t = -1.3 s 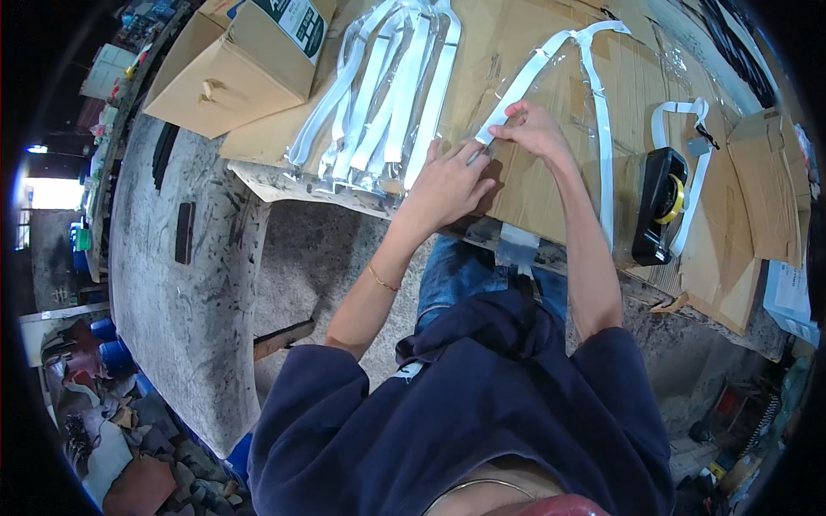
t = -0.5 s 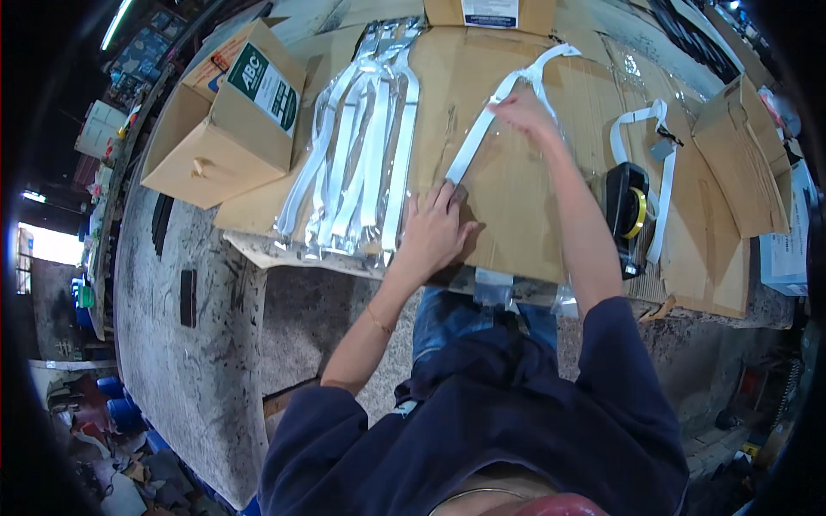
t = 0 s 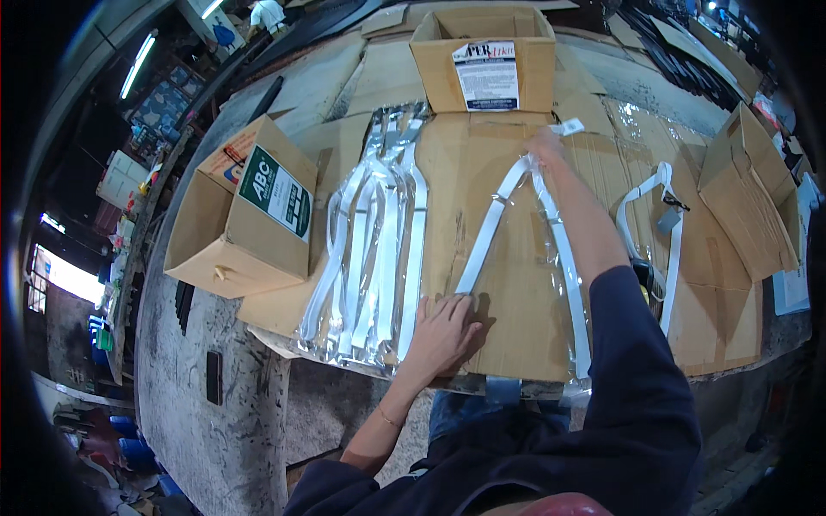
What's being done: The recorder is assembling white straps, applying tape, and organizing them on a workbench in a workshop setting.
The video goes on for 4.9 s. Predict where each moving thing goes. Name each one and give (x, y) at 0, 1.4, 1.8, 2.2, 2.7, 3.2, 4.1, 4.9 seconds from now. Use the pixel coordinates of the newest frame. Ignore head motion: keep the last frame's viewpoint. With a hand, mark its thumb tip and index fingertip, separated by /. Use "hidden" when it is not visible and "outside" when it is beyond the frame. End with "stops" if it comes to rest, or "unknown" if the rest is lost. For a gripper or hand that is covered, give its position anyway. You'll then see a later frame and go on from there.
white Y-shaped suspenders with hanger tag: (529, 165) (503, 309) (522, 314) (527, 353) (518, 341) (539, 342) (515, 290) (501, 319)
left hand: (472, 323)/(463, 299) (538, 157)/(528, 187) (521, 180)/(512, 171) (545, 211)/(556, 206) (546, 216)/(548, 200) (529, 327)/(522, 330) (524, 451)/(521, 449) (505, 484)/(509, 485)
right hand: (527, 141)/(536, 139) (564, 251)/(552, 197) (577, 229)/(593, 206) (550, 251)/(558, 239) (563, 226)/(558, 215) (569, 204)/(563, 205) (550, 193)/(545, 185) (542, 217)/(523, 218)

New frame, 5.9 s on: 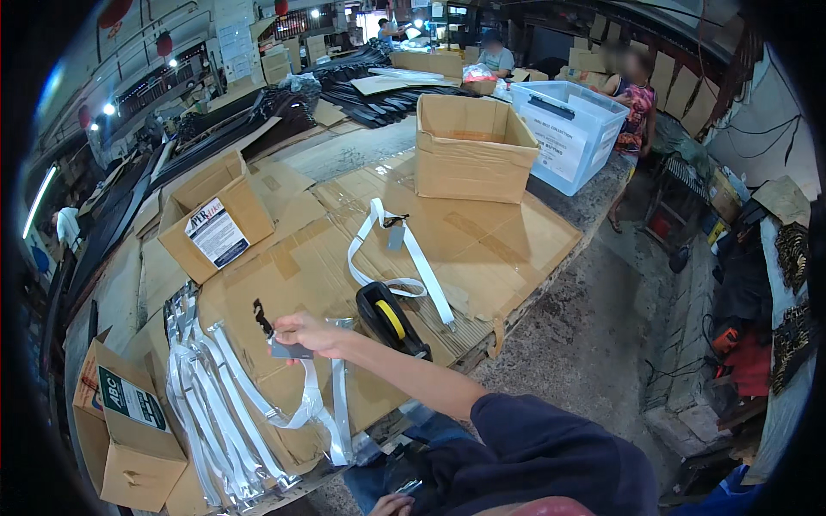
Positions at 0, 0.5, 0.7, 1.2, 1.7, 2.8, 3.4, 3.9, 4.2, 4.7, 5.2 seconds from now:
small clear plastic bag: (408, 489) hidden hidden hidden (201, 375) (212, 365) (231, 369) (240, 369) (245, 370) stops
left hand: (411, 508)/(411, 498) (390, 504)/(390, 499) (385, 510)/(388, 506) (291, 494)/(302, 496) (209, 375)/(213, 388) (233, 365)/(230, 359) (230, 364)/(251, 367) (243, 367)/(266, 362) (246, 366)/(259, 356) (261, 373)/(264, 371) (256, 375)/(254, 370)
right hand: (277, 334)/(270, 339) (278, 345)/(272, 346) (278, 347)/(271, 349) (271, 355)/(264, 353) (285, 358)/(280, 360) (282, 376)/(277, 361) (281, 382)/(274, 370) (279, 383)/(260, 352) (282, 381)/(263, 344) (286, 374)/(272, 352) (288, 366)/(274, 348)

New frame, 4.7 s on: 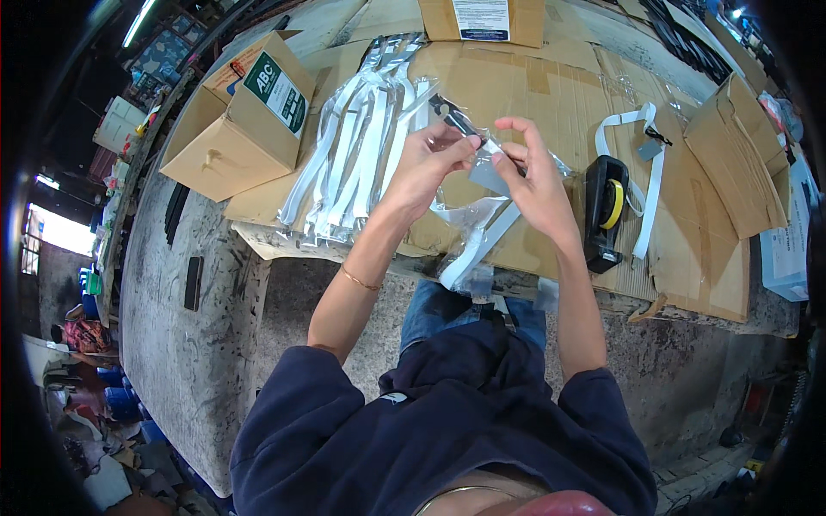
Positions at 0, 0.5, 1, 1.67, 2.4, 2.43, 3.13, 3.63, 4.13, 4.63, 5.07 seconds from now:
white Y-shaped suspenders with hanger tag: (476, 215) (475, 212) (474, 208) (459, 179) (453, 145) (457, 142) (464, 136) (442, 125) (454, 90) (451, 91) (458, 90)
small clear plastic bag: (454, 121) (456, 127) (458, 119) (421, 76) (413, 84) (416, 79) hidden hidden hidden hidden hidden
left hand: (472, 136)/(473, 138) (461, 135)/(459, 130) (471, 137)/(458, 121) (443, 109)/(441, 106) (432, 107)/(432, 109) (433, 111)/(434, 112) (454, 129)/(453, 137) (435, 140)/(436, 123) (439, 104)/(437, 75) (435, 106)/(425, 93) (442, 102)/(433, 95)
right hand: (497, 157)/(500, 129) (503, 153)/(505, 127) (504, 159)/(509, 136) (469, 163)/(465, 159) (447, 128)/(457, 115) (449, 125)/(461, 112) (473, 142)/(471, 139) (486, 168)/(480, 154) (470, 69)/(464, 62) (470, 83)/(466, 83) (472, 84)/(470, 88)

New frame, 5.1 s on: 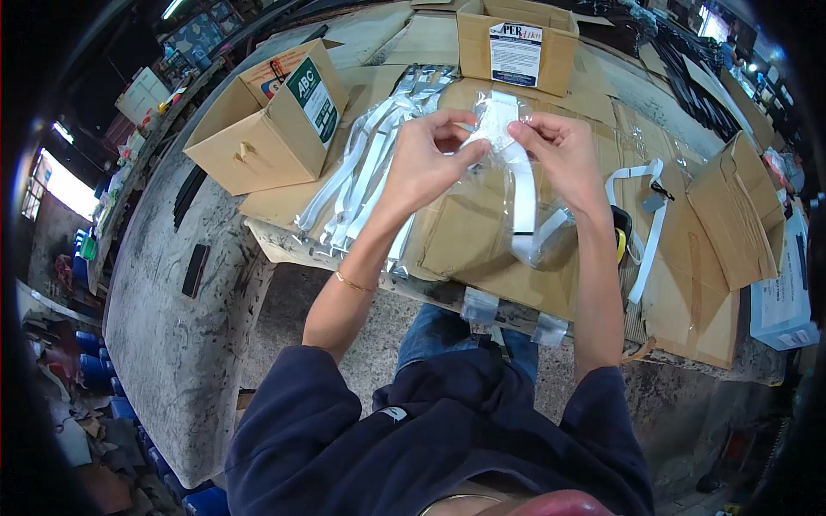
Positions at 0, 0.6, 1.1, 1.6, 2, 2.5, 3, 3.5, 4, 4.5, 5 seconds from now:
white Y-shaped suspenders with hanger tag: (498, 132) (503, 141) (514, 158) (460, 92) (459, 103) (505, 174) (503, 197) (523, 209) stops
left hand: (484, 141)/(474, 132) (490, 140)/(487, 144) (499, 166)/(494, 170) (395, 57)/(404, 58) (436, 60)/(442, 64) (495, 181)/(496, 182) (495, 210)/(494, 215) (520, 226)/(518, 227) (524, 228)/(523, 232) (525, 229)/(524, 233) (527, 234)/(523, 232)
right hand: (512, 128)/(508, 131) (515, 151)/(513, 149) (532, 160)/(525, 154) (616, 280)/(614, 284) (615, 286)/(612, 287) (607, 309)/(617, 300) (606, 320)/(612, 298) (546, 227)/(552, 219) (542, 221)/(550, 219) (542, 222)/(543, 211) (543, 232)/(546, 219)

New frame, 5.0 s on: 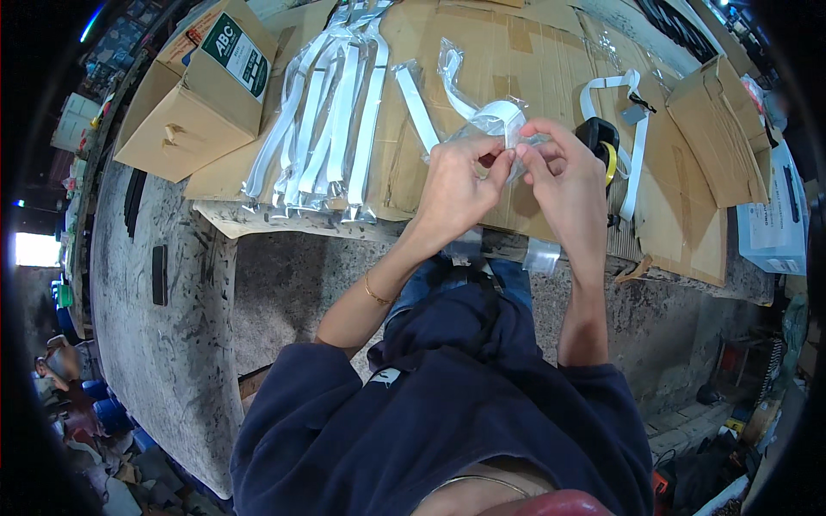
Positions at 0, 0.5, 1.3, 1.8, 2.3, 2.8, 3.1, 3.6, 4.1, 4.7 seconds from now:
white Y-shaped suspenders with hanger tag: (503, 120) (506, 115) (494, 78) outside (447, 31) (469, 58) (448, 70) (473, 102) (483, 107) (482, 112)
left hand: (509, 156)/(504, 153) (503, 145)/(499, 146) (475, 95)/(462, 86) (457, 5)/outside (442, 29)/(444, 22) (455, 56)/(455, 57) (428, 63)/(427, 58) (456, 98)/(450, 89) (469, 106)/(462, 97) (468, 112)/(460, 103)
right hand: (529, 153)/(529, 137) (514, 138)/(516, 93) (489, 79)/(489, 64) outside outside/(456, 6) (515, 45)/(508, 40) (613, 194)/(612, 191) (610, 203)/(604, 206) (605, 234)/(610, 224) (599, 239)/(603, 219)

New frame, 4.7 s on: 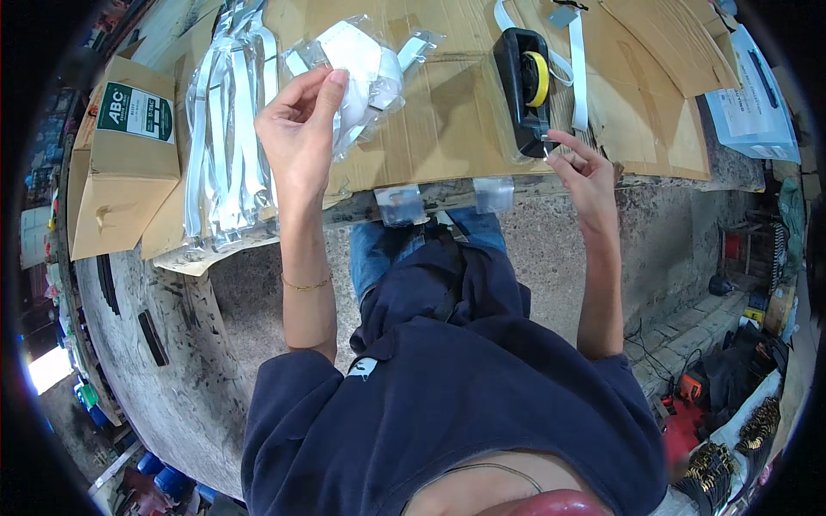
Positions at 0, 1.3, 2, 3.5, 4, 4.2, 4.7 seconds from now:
white Y-shaped suspenders with hanger tag: (357, 70) (357, 59) (351, 57) (290, 5) outside outside hidden
left hand: (339, 77)/(332, 70) (369, 87)/(364, 73) (354, 81)/(351, 70) unknown
right hand: (550, 159)/(550, 136) (384, 65)/(379, 51) (400, 66)/(384, 32) outside unknown

